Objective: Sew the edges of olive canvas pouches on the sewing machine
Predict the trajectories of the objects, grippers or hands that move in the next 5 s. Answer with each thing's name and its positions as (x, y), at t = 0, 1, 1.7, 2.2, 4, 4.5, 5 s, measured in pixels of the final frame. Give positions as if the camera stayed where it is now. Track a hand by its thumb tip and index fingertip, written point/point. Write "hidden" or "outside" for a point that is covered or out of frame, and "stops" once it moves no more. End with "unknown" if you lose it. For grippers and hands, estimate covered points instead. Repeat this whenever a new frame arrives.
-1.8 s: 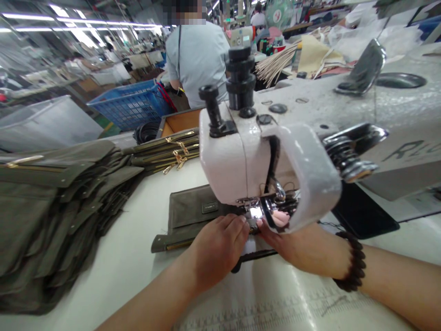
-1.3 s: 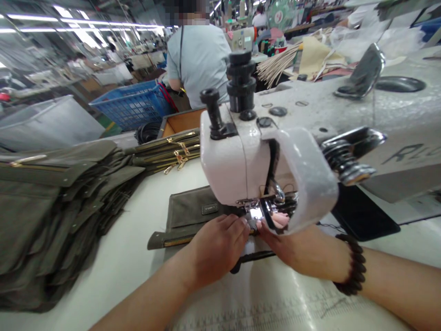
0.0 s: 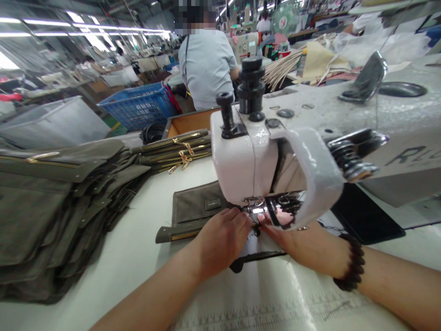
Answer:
olive canvas pouch with gold zipper: (207, 214) (207, 212) (208, 213) (207, 210) (190, 138) (175, 141) (175, 141)
olive canvas pouch with gold zipper: (31, 200) (31, 200) (31, 200) (31, 200) (31, 200) (19, 204) outside
left hand: (245, 229)/(250, 226) (245, 225)/(250, 223) (246, 231)/(250, 226) (245, 225)/(249, 223) (168, 146)/(175, 127) (25, 237)/(19, 212) unknown

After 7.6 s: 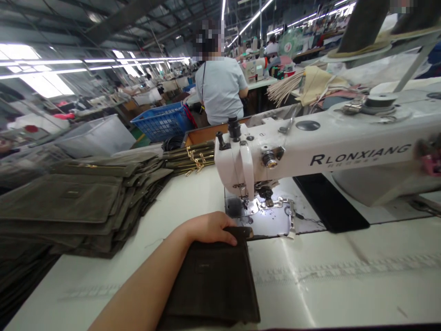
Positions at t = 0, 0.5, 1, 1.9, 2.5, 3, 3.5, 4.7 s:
olive canvas pouch with gold zipper: (210, 274) (211, 270) (208, 271) (189, 307) (192, 312) outside (200, 315) (222, 225)
left hand: (235, 245)/(238, 243) (235, 244)/(237, 243) (229, 240)/(232, 240) (215, 243)/(213, 251) (217, 248)/(221, 247) (221, 265)/(220, 266) (225, 243)/(221, 251) unknown

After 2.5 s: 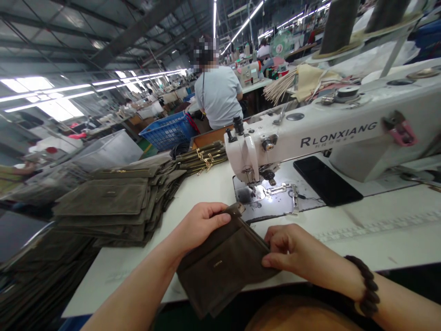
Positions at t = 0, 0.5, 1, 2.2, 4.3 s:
olive canvas pouch with gold zipper: (220, 257) (228, 271) (227, 261) (234, 211) (233, 212)
left hand: (233, 218)/(236, 220) (238, 228)/(237, 233) (239, 217)/(236, 225) unknown
right hand: (263, 262)/(283, 266) (252, 247)/(261, 251) (261, 240)/(256, 232) (261, 204)/(259, 208) (264, 208)/(259, 209)

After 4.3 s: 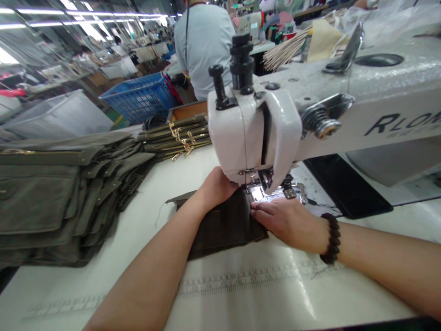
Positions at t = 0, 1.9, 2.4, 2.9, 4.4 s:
olive canvas pouch with gold zipper: (219, 219) (219, 213) (211, 208) (211, 210) (214, 212)
right hand: (262, 218)/(254, 217) (258, 211)/(248, 209) unknown

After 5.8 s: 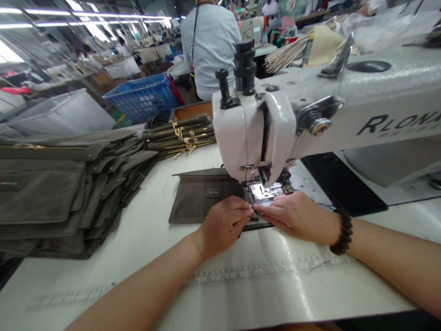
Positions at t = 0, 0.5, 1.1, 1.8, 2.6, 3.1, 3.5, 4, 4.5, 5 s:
olive canvas pouch with gold zipper: (212, 197) (211, 198) (211, 199) (211, 197) (210, 180) (209, 179) (208, 179) (199, 210) (206, 235) (217, 236)
left hand: (251, 218)/(257, 215) (250, 217)/(257, 214) (252, 219)/(257, 219) (248, 223)/(255, 217) (243, 201)/(248, 198) (242, 193)/(246, 193) (242, 193)/(245, 194) (246, 200)/(246, 200) (249, 203)/(246, 205) (233, 267)/(230, 221)
right hand: (265, 216)/(258, 211) (261, 217)/(260, 217) (263, 225)/(259, 222) (266, 225)/(258, 218) (260, 216)/(260, 212) (260, 216)/(261, 213) (260, 216)/(262, 214) (260, 218)/(263, 215) (260, 217)/(262, 214) (269, 225)/(268, 222)

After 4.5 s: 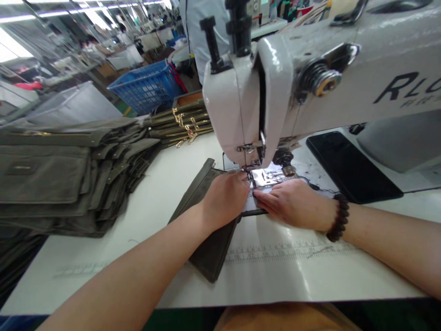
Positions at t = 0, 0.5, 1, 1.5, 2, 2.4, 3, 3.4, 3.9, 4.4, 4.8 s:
olive canvas pouch with gold zipper: (207, 219) (217, 220) (234, 239) (238, 247) (236, 249) (238, 250) (235, 245) (232, 235) (230, 212) (226, 191) (224, 176)
left hand: (250, 189)/(247, 191) (232, 249)/(230, 206) (233, 276)/(248, 248) (261, 314)/(273, 289) (261, 319)/(273, 292) (267, 324)/(275, 299) outside/(272, 306) (259, 328)/(274, 295) (255, 272)/(265, 253) (246, 235)/(256, 225) (243, 214)/(250, 205)
right hand: (261, 203)/(264, 200) (269, 210)/(269, 208) (290, 298)/(281, 281) (304, 330)/(291, 319) outside/(295, 330) (308, 328)/(298, 325) outside/(285, 324) (291, 305)/(292, 321) (281, 265)/(269, 265) (271, 244)/(269, 242) (262, 223)/(261, 220)

